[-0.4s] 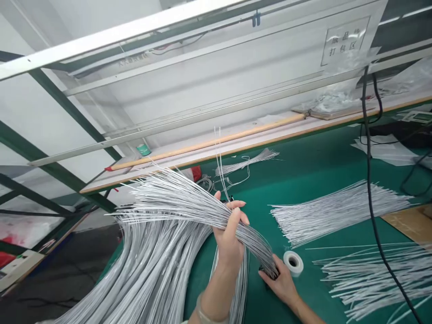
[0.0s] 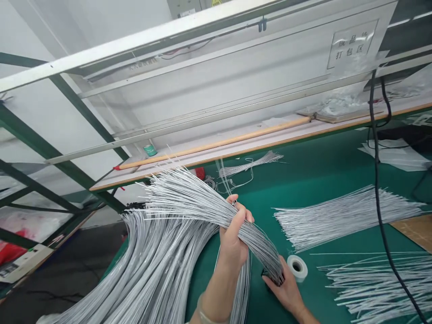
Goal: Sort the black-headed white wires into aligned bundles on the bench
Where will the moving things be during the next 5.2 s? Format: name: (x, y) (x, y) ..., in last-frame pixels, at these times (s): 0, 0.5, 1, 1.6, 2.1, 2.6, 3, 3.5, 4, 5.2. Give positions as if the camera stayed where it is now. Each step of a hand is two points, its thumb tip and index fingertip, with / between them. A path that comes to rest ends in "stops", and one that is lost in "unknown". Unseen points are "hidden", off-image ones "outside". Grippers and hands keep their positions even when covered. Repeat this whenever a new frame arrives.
bundle of black-headed white wires: (219, 212) (215, 215) (207, 218) (192, 227) (195, 219) (196, 210) (211, 195) (227, 191) (224, 186) (230, 184)
left hand: (243, 209)/(238, 201) (238, 206)/(233, 207) (241, 219)/(241, 207) (208, 219)/(207, 206) (219, 218)/(218, 202) (225, 209)/(223, 197) (240, 193)/(236, 186) (245, 188)/(238, 183) (254, 185)/(245, 181) (254, 188)/(247, 184)
right hand: (267, 271)/(269, 253) (268, 272)/(269, 265) (266, 276)/(273, 252) (287, 284)/(282, 266) (283, 272)/(274, 273) (298, 285)/(284, 277) (287, 280)/(283, 281) (299, 292)/(290, 283) (277, 311)/(261, 275) (282, 279)/(283, 277)

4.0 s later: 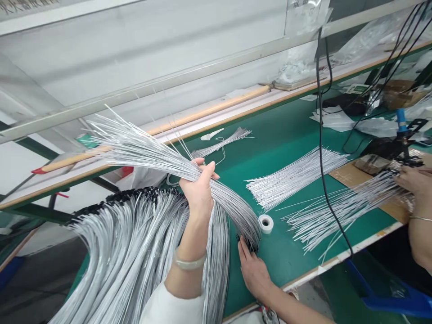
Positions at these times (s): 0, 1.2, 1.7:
bundle of black-headed white wires: (189, 171) (194, 168) (198, 169)
right hand: (252, 265)/(237, 243) (254, 240)/(255, 238) (255, 250)/(254, 251)

